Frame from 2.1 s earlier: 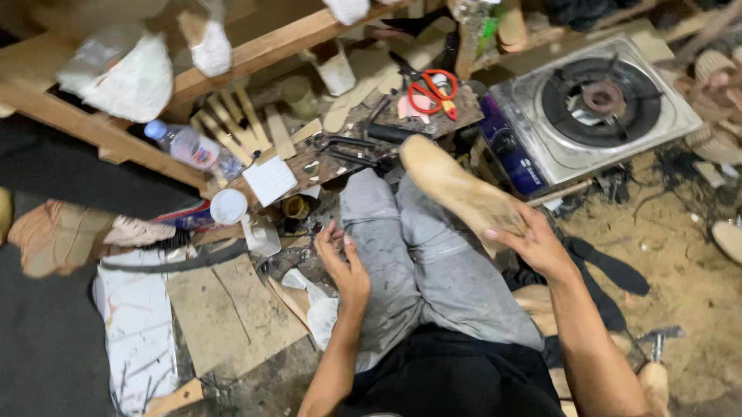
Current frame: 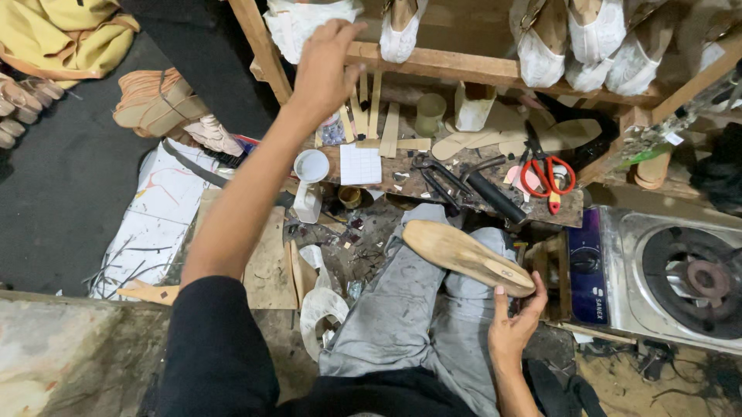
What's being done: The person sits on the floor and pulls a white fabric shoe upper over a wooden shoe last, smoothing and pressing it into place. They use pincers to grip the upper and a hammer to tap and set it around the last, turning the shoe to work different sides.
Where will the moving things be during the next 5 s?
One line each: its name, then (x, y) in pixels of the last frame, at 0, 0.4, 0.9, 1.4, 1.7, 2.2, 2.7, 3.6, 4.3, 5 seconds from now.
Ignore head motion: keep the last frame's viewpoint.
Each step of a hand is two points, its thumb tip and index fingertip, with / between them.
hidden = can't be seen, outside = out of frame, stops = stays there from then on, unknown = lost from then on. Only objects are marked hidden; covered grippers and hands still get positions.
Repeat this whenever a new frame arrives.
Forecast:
bundle of white shoe uppers: (304, 25) (304, 25) (313, 16) (323, 6) (329, 7) (306, 22) stops
left hand: (360, 70)/(362, 27) (404, 206)/(406, 188) unknown
right hand: (500, 287)/(535, 272) (498, 287)/(532, 271) (496, 286)/(529, 270) (497, 286)/(530, 271) (497, 286)/(530, 270) (499, 287)/(540, 274) (492, 284)/(526, 268) (466, 338)/(508, 311) (465, 331)/(508, 305) (492, 334)/(531, 314)

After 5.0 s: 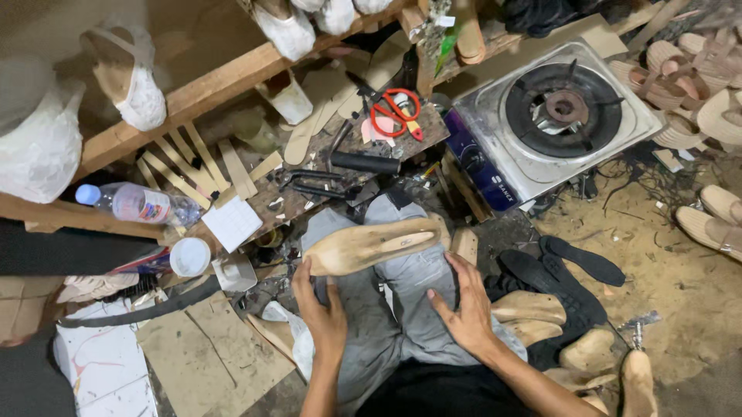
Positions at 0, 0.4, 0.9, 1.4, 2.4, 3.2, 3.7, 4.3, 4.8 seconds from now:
wooden shoe last: (371, 244) (384, 240) (387, 239) (361, 244) (367, 245) (367, 245) (367, 245) (344, 254) (316, 260)
left hand: (330, 280)/(309, 260) (353, 277)/(315, 257) (350, 277)/(309, 258) (329, 294)/(300, 282) (334, 290)/(306, 276) (305, 268)/(300, 263) (301, 271)/(302, 270) (282, 285)/(281, 284) (254, 294)/(257, 291)
right hand: (432, 293)/(448, 254) (440, 287)/(467, 244) (423, 255)/(454, 212) (399, 260)/(419, 217) (405, 260)/(423, 224) (402, 258)/(423, 217) (405, 257)/(429, 216) (392, 261)/(410, 222) (387, 272)/(400, 227)

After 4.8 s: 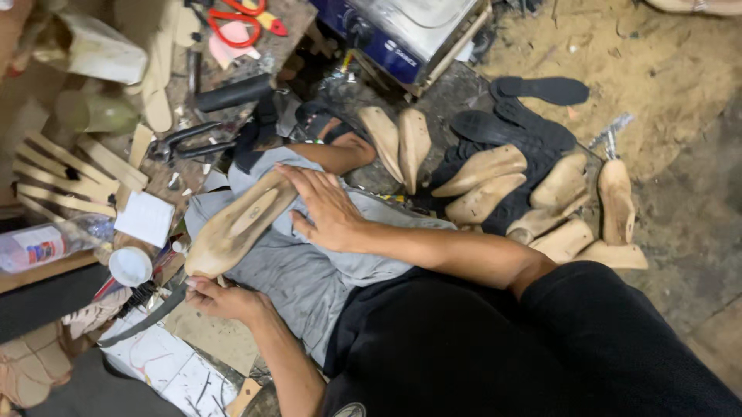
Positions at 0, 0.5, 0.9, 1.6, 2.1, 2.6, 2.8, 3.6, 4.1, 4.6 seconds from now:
wooden shoe last: (240, 224) (271, 186) (284, 176) (291, 177) (299, 171) (278, 185) (258, 200) (251, 205) stops
left hand: (193, 282)/(198, 277) (221, 232)/(219, 232) (228, 214)/(229, 216) (288, 220)/(239, 212) (293, 218)/(249, 213) (264, 250)/(222, 249) (250, 262)/(213, 256) (246, 261)/(215, 250) (242, 255)/(213, 244) (243, 255)/(212, 245)
right hand: (294, 215)/(281, 165) (323, 185)/(319, 135) (332, 181)/(330, 128) (354, 174)/(352, 131) (361, 162)/(376, 124) (348, 156)/(354, 115) (322, 175)/(320, 133) (304, 190)/(302, 134) stops

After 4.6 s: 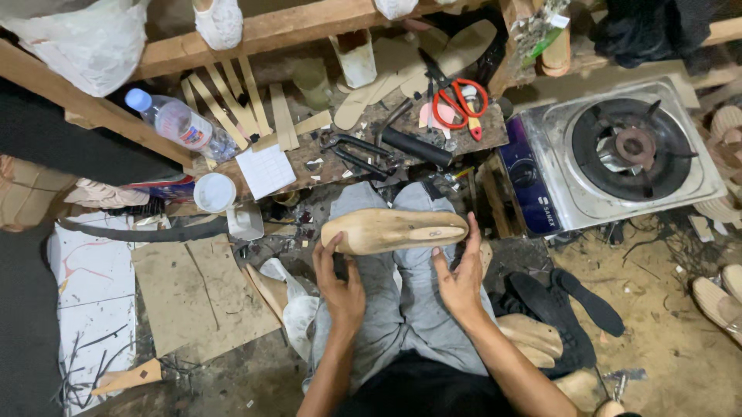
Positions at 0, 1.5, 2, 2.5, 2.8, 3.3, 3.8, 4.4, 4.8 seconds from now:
wooden shoe last: (392, 229) (393, 234) (404, 234) (494, 255) (508, 277) (485, 268) (485, 238) (436, 248) (422, 246)
left hand: (348, 259)/(339, 235) (343, 269)/(323, 244) (354, 267)/(325, 242) (436, 300)/(413, 262) (463, 313)/(443, 277) (466, 302)/(443, 268) (384, 262)/(373, 247) (260, 289)/(236, 301) (277, 276)/(258, 297)
right hand: (436, 249)/(474, 213) (436, 250)/(472, 214) (446, 253)/(480, 219) (528, 265)/(582, 242) (538, 272)/(586, 255) (518, 265)/(524, 252) (529, 261)/(548, 248) (457, 265)/(503, 234) (435, 254)/(484, 219)

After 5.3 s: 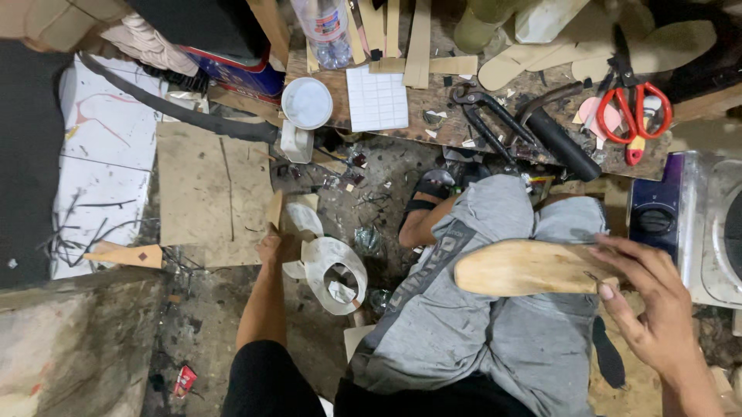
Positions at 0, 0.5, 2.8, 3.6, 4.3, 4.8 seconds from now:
wooden shoe last: (536, 269) (539, 277) hidden outside stops
wooden shoe last: (285, 227) (295, 247) (506, 270) (518, 387) (529, 403) (544, 254)
left hand: (296, 227)/(271, 218) (300, 254)/(300, 244) (502, 311)/(504, 257) (530, 403)/(549, 325) (533, 404)/(549, 334) (419, 235)/(430, 206)
right hand: (603, 288)/(600, 254) (590, 312)/(582, 270) (630, 266)/(638, 224) (555, 370)/(571, 351) (574, 400)/(569, 353) (643, 264)/(613, 259)

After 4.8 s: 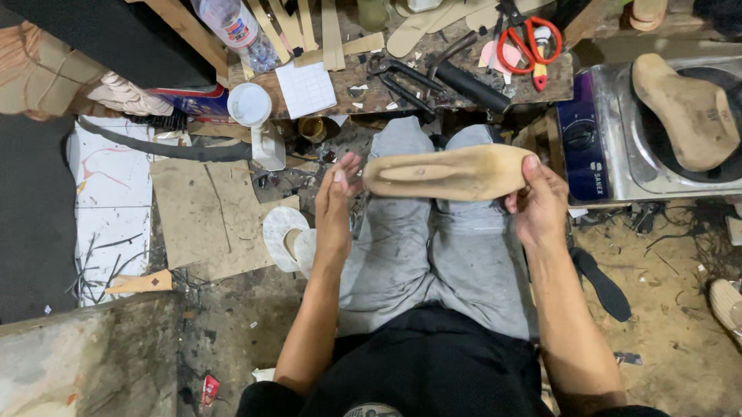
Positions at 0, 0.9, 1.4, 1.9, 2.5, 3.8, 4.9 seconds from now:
wooden shoe last: (450, 173) (436, 165) (436, 165) (436, 165) (436, 165) (436, 165) (452, 173)
white fabric shoe upper: (284, 236) (284, 236) (282, 233) (282, 239) (325, 206) (451, 155) (454, 174)
white fabric shoe upper: (307, 251) (311, 256) (321, 245) (327, 246) (327, 246) (327, 246) hidden
left hand: (335, 176)/(347, 155) (311, 252)/(298, 229) (309, 246)/(291, 239) (292, 244)/(286, 245) (221, 248)/(237, 225) (357, 176)/(354, 151) (384, 193)/(388, 167)
right hand: (529, 158)/(512, 164) (492, 235)/(490, 232) (494, 222)/(494, 224) (491, 221)/(490, 223) (459, 219)/(461, 196) (536, 152)/(543, 156) (538, 161)/(537, 165)

